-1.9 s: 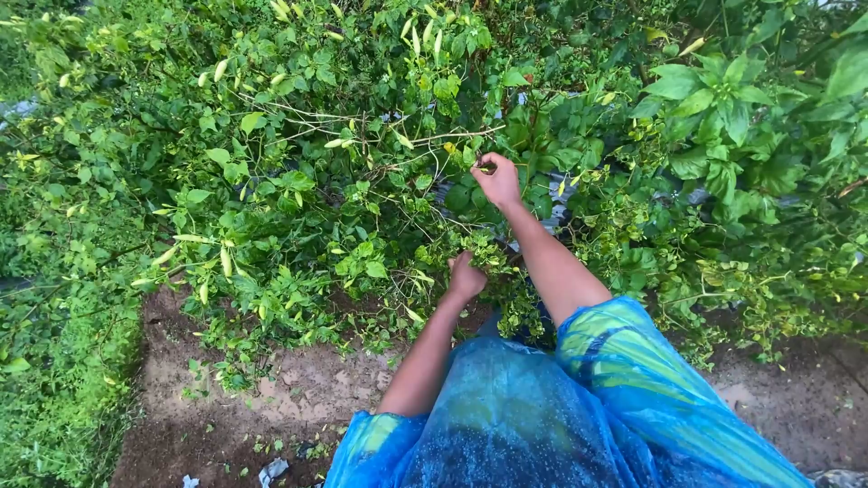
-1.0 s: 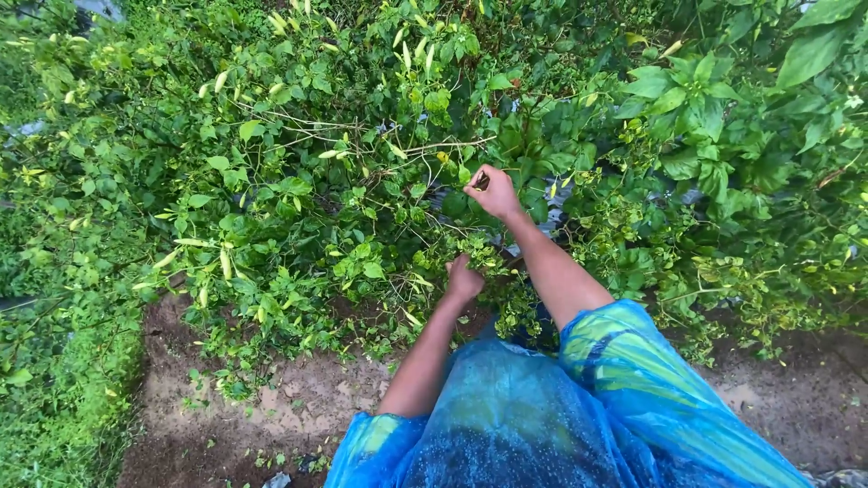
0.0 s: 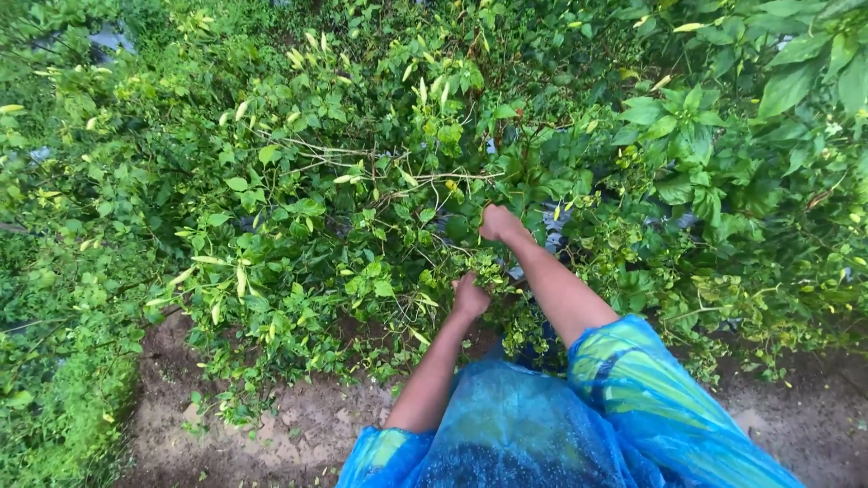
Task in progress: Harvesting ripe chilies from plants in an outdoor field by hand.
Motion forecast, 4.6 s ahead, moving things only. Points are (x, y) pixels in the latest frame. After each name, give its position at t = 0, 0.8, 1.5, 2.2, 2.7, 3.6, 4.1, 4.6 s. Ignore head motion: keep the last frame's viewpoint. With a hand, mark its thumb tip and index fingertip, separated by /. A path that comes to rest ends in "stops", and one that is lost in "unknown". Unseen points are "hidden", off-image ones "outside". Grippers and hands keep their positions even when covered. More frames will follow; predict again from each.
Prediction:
left hand: (492, 286)/(483, 284) (477, 273)/(487, 282) (474, 274)/(486, 284) (471, 272)/(486, 283) (469, 274)/(486, 285) (490, 286)/(492, 284) (489, 290)/(486, 278) (484, 296)/(478, 280)
right hand: (479, 236)/(485, 232) (483, 228)/(485, 230) (487, 226)/(481, 225) (503, 231)/(499, 234) (479, 233)/(476, 236) (505, 213)/(505, 210) (459, 177)/(457, 173) (442, 166)/(444, 166)

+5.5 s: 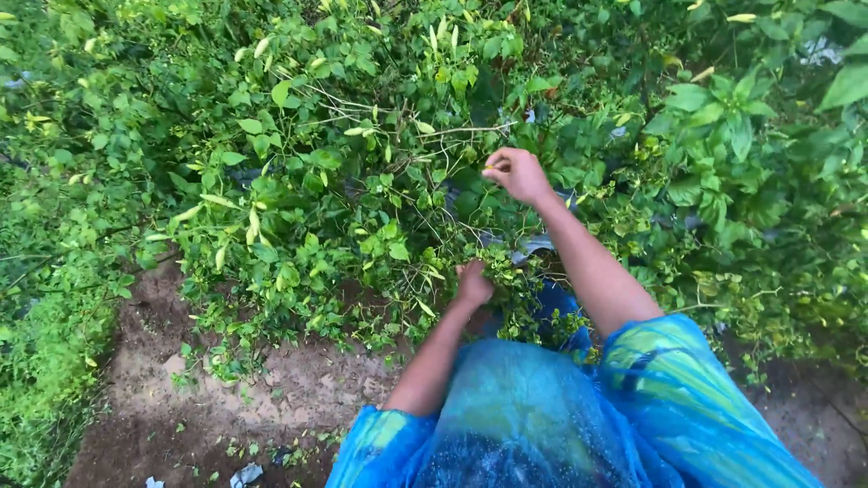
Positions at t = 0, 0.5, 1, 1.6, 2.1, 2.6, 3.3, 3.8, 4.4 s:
left hand: (489, 283)/(488, 269) (488, 283)/(484, 282) (469, 316)/(476, 293) (441, 352)/(448, 339) (439, 347)/(445, 338) (474, 329)/(482, 322) (418, 294)/(431, 292) (425, 219)/(434, 209) (375, 208)/(373, 183)
right hand: (483, 177)/(485, 165) (498, 228)/(496, 223) (519, 249)/(528, 235) (517, 294)/(517, 284) (493, 301)/(489, 296) (514, 287)/(509, 280) (446, 333)/(438, 330) (502, 291)/(494, 287) (460, 246)/(453, 245)

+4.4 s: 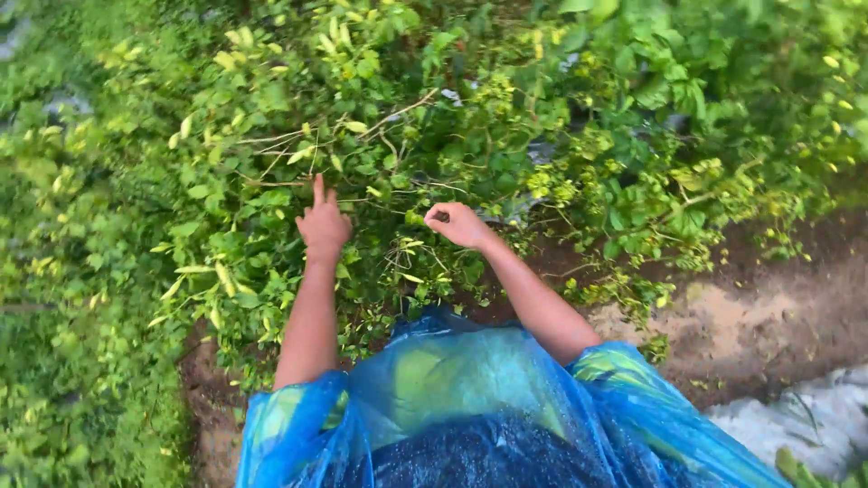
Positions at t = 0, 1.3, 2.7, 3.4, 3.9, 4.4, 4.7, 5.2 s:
left hand: (344, 219)/(335, 197) (336, 294)/(322, 257) (349, 292)/(333, 265) (349, 295)/(335, 268) (349, 297)/(335, 268) (350, 296)/(338, 271) stops
right hand: (429, 222)/(424, 223) (371, 214)/(366, 206) (428, 161)/(418, 138) (407, 240)/(410, 241) (397, 217)/(391, 213) (377, 210)/(382, 198) (396, 212)/(402, 204) (410, 214)/(412, 211)

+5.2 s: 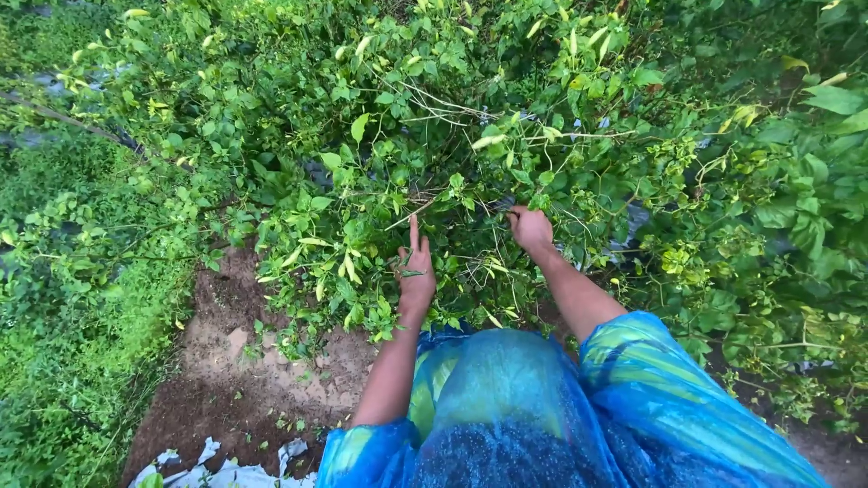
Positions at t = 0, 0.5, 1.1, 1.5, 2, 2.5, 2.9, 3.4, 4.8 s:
leafy branch tipped with pale chilies: (586, 57) (586, 57) (586, 57) (586, 57) (586, 57) (586, 57) (586, 57) (586, 57) (698, 243)
left hand: (425, 274)/(424, 246) (421, 279)/(421, 251) (421, 287)/(424, 260) (442, 297)/(446, 265) (466, 311)/(472, 286) (470, 296)/(478, 276) (497, 211)/(502, 198) (559, 156)/(561, 139) (543, 218)/(536, 222)
right hand: (506, 220)/(506, 218) (503, 226)/(507, 225) (517, 211)/(515, 203) (531, 281)/(517, 278) (548, 319)/(547, 312) (561, 307)/(556, 306) (563, 297)/(558, 295) (568, 303)/(566, 301) (580, 266)/(583, 254)

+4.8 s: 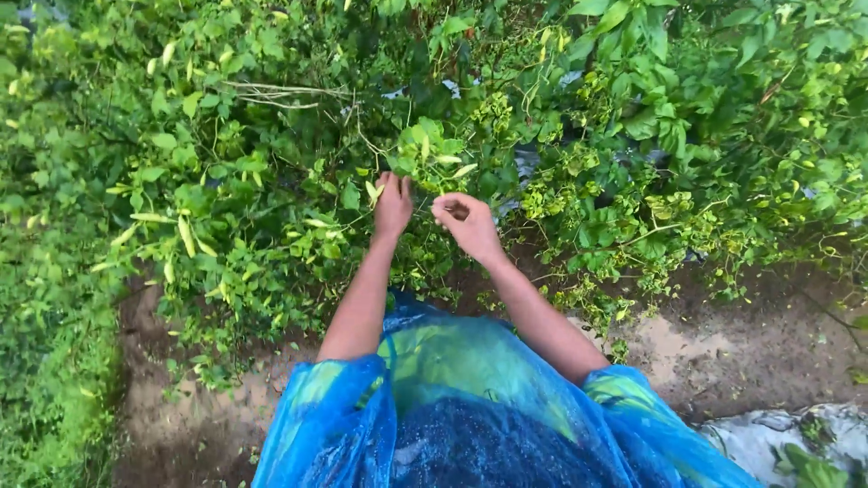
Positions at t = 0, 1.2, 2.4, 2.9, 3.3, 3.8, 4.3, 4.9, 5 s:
leafy branch tipped with pale chilies: (431, 152) (439, 189) (449, 265) (453, 288) (458, 281) (447, 263) (448, 282) stops
pale orange chili: hidden hidden (439, 234) (448, 255) (458, 247) (468, 234) (464, 253) (455, 251) (453, 252)
left hand: (409, 179)/(407, 185) (414, 203)/(416, 197) (423, 254)/(432, 228) (433, 271)/(436, 247) (445, 256)/(438, 238) (423, 237)/(425, 228) (440, 255)/(440, 250) (432, 268)/(436, 253) (435, 265)/(434, 253)
right hand: (436, 213)/(436, 201) (480, 223)/(473, 212) (481, 220)/(481, 214) (458, 270)/(436, 243) (462, 271)/(457, 260) (456, 254)/(458, 242) (459, 270)/(457, 261) (453, 272)/(454, 268) (451, 270)/(452, 268)

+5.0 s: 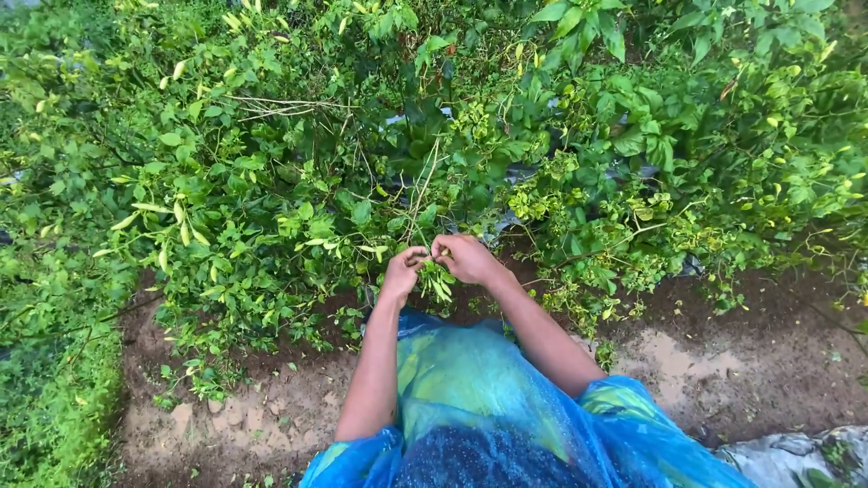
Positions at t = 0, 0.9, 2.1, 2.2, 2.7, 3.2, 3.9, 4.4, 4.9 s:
leafy branch tipped with pale chilies: (434, 277) (428, 277) (428, 283) (428, 283) (423, 286) (423, 284) (427, 267) (428, 253) (377, 223)
left hand: (425, 262)/(424, 251) (417, 266)/(420, 250) (416, 273)/(422, 255) (416, 272)/(420, 255) (413, 272)/(415, 256) (411, 271)/(414, 256) (414, 254)/(411, 245) (408, 242)/(408, 232) (360, 226)/(373, 216)
right hand: (439, 263)/(440, 261) (443, 232)/(444, 225) (439, 232)/(433, 228) (442, 238)/(443, 232) (453, 210)/(458, 194) (448, 211)/(454, 204) (459, 228)/(461, 226) (464, 215)/(467, 218) (466, 226)/(465, 220)

